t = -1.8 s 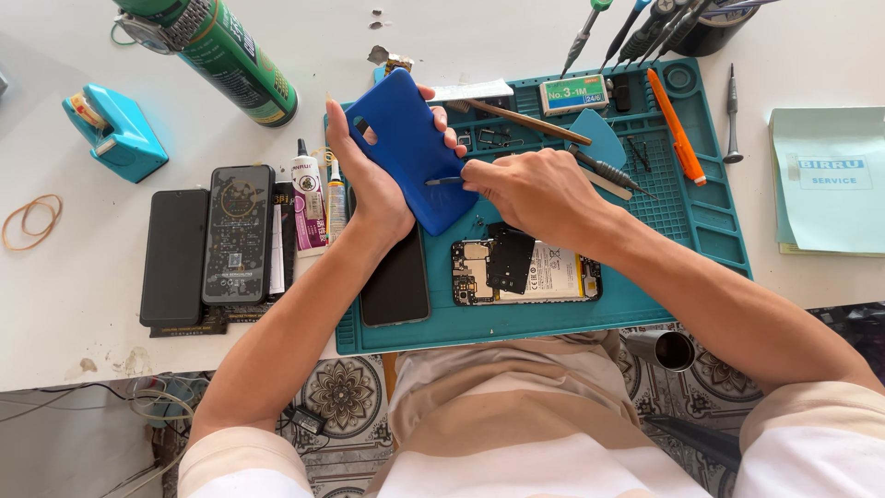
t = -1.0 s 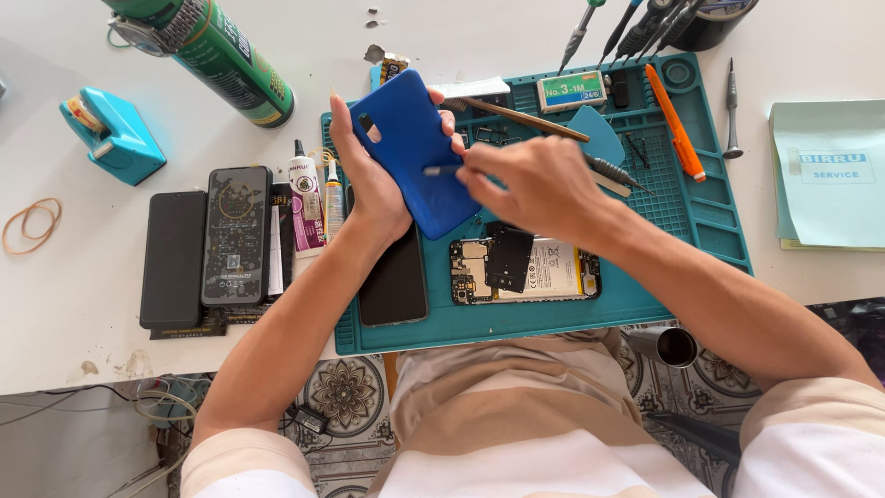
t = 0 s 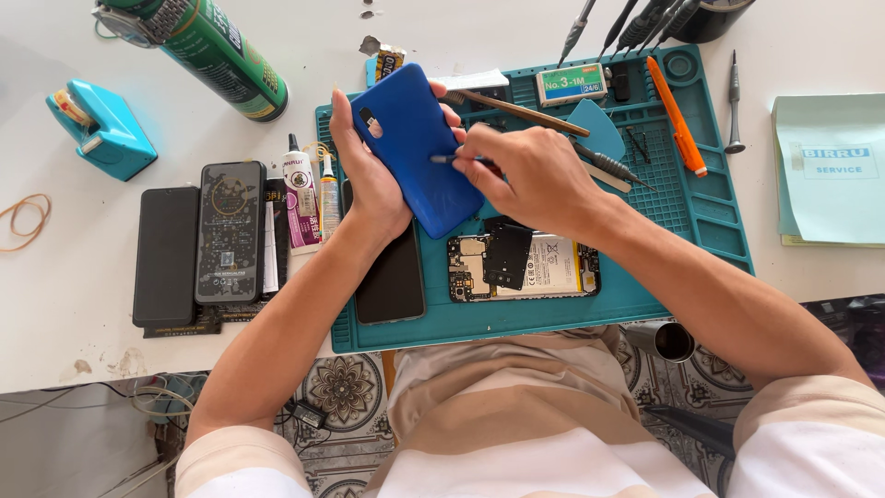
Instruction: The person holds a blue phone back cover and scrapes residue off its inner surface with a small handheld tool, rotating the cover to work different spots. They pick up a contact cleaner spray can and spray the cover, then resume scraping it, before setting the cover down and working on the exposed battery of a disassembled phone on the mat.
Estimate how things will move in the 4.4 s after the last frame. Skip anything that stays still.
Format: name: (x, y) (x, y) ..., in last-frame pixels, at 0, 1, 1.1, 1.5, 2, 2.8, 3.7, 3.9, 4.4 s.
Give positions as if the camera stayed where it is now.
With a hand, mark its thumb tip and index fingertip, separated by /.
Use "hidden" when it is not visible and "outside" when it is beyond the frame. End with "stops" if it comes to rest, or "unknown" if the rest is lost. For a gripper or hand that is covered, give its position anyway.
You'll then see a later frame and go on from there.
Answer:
blue phone back cover: (416, 149) (414, 154) (413, 154) (411, 154) (421, 167) (426, 200) stops
small metal scraper tool: (448, 159) (443, 148) (442, 154) (436, 168) (425, 159) (420, 178) (426, 182) (430, 171) (430, 173)
left hand: (328, 91)/(437, 92) (330, 90)/(439, 101) (330, 87)/(439, 100) (326, 86)/(436, 101) (347, 90)/(451, 109) (402, 98)/(472, 163) (415, 98)/(475, 168) stops
right hand: (460, 171)/(468, 159) (451, 158)/(471, 161) (451, 162)/(462, 162) (451, 177)/(456, 176) (440, 171)/(442, 158) (449, 189)/(430, 176) (456, 192)/(425, 178) (457, 184)/(426, 166) (457, 185)/(428, 168)

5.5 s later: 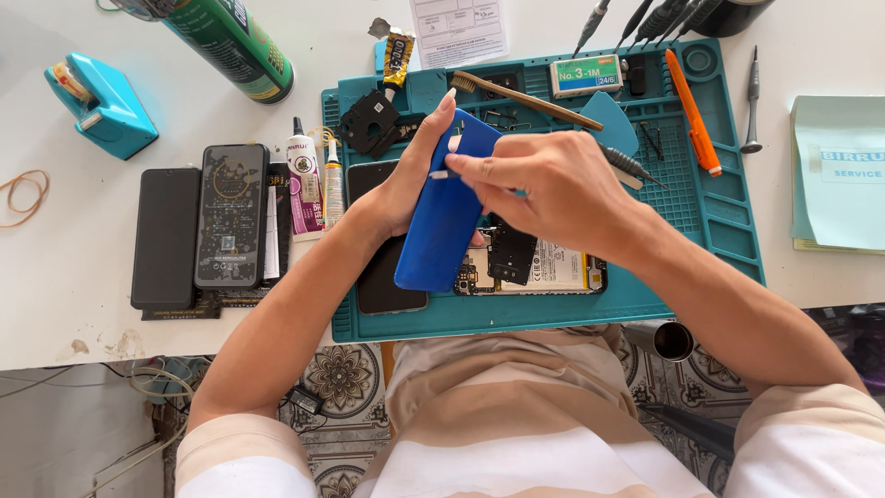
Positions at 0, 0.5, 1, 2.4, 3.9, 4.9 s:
small metal scraper tool: (447, 173) (449, 170) (442, 189) (461, 151) (448, 204) (446, 177)
left hand: (445, 97)/(495, 171) (443, 99)/(494, 172) (443, 101)/(497, 174) (444, 99)/(498, 180) (440, 110)/(497, 158) (429, 96)/(494, 152)
right hand: (471, 188)/(446, 170) (474, 183)/(448, 165) (469, 199)/(446, 185) (482, 162)/(461, 144) (471, 209)/(452, 200) (472, 191)/(451, 171)

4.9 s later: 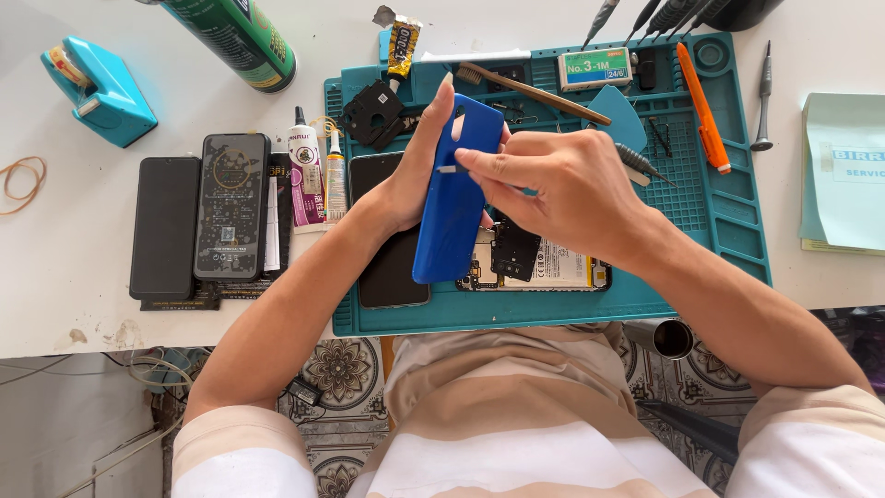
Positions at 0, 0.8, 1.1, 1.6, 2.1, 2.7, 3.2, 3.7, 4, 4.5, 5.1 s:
blue phone back cover: (455, 191) (456, 186) (446, 155) (430, 126) (431, 128) (431, 127) (435, 126) (438, 128) (436, 128) stops
small metal scraper tool: (455, 169) (446, 205) (459, 179) (474, 128) (458, 154) (461, 150) (466, 147) (462, 153) (465, 149) (465, 144) (455, 158)
left hand: (440, 85)/(503, 143) (441, 82)/(507, 138) (384, 55)/(493, 82) (354, 51)/(456, 39) (376, 54)/(458, 49) (418, 64)/(448, 43) stops
right hand: (481, 184)/(460, 163) (474, 211)/(450, 196) (483, 190)/(462, 171) (498, 139)/(486, 126) (487, 167)/(471, 157) (493, 163)/(473, 150) (494, 159)/(476, 145) (493, 167)/(476, 152) (492, 162)/(476, 149) (491, 155)/(475, 145) (483, 170)/(468, 159)

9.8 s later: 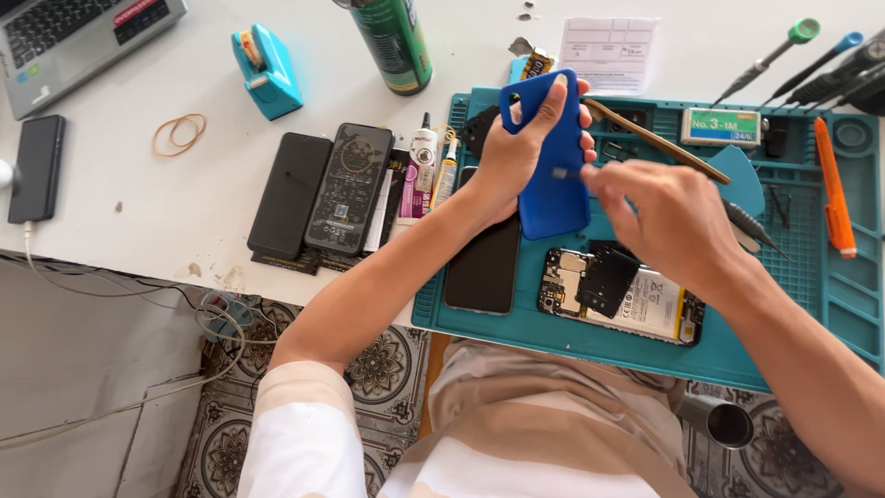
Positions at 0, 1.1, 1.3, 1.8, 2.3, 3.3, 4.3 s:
left hand: (559, 85)/(587, 91) (558, 85)/(589, 91) (559, 85)/(589, 89) (520, 70)/(612, 101) (525, 68)/(619, 91) (520, 75)/(618, 98) (522, 78)/(620, 102)
right hand: (601, 192)/(586, 183) (600, 188)/(586, 176) (595, 187)/(578, 177) (615, 178)/(596, 170) (608, 172)/(591, 161) (604, 190)/(581, 177) (606, 191)/(581, 174)

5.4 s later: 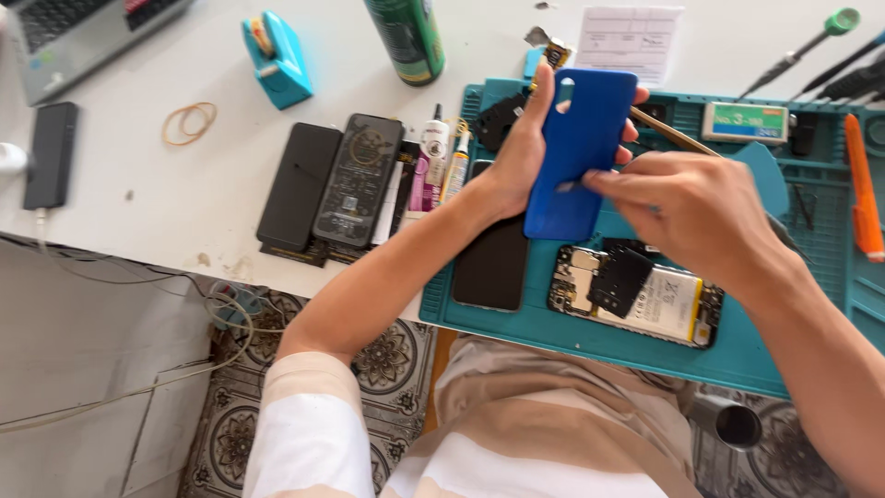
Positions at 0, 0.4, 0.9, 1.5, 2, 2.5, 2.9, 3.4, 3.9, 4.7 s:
small metal scraper tool: (575, 184) (581, 172) (573, 196) (580, 192) (584, 192) (578, 194) (579, 197) (583, 179) (587, 181) (614, 163)
right hand: (613, 199)/(589, 182) (619, 186)/(595, 170) (610, 203)/(587, 195) (615, 199)/(593, 191) (617, 201)/(597, 191) (617, 204)/(594, 194) (612, 206)/(596, 197) (615, 189)/(601, 178) (625, 191)/(612, 184) (660, 169)/(650, 171)

